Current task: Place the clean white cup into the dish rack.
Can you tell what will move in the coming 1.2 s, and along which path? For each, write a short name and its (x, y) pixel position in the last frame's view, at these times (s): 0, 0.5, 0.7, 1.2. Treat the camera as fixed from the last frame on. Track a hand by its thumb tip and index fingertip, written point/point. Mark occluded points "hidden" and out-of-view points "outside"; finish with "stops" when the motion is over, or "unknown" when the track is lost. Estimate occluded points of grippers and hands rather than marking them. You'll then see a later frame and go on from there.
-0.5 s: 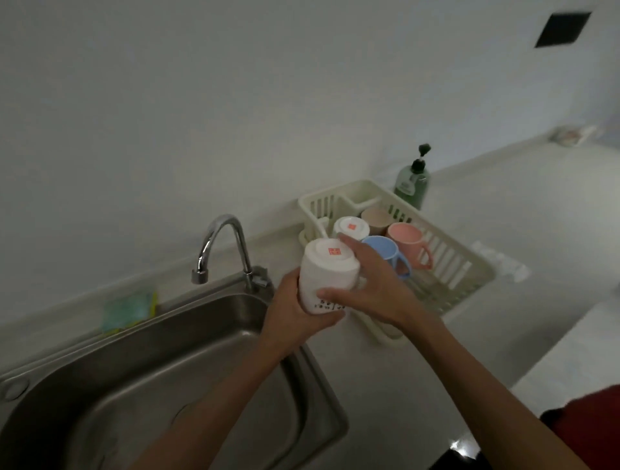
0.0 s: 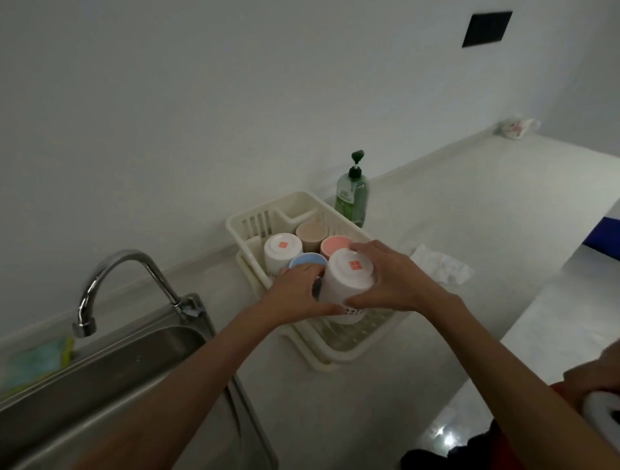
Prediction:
right hand: (344, 303)/(348, 243) (349, 312)/(346, 259) (352, 314)/(345, 258) (344, 319)/(339, 257)

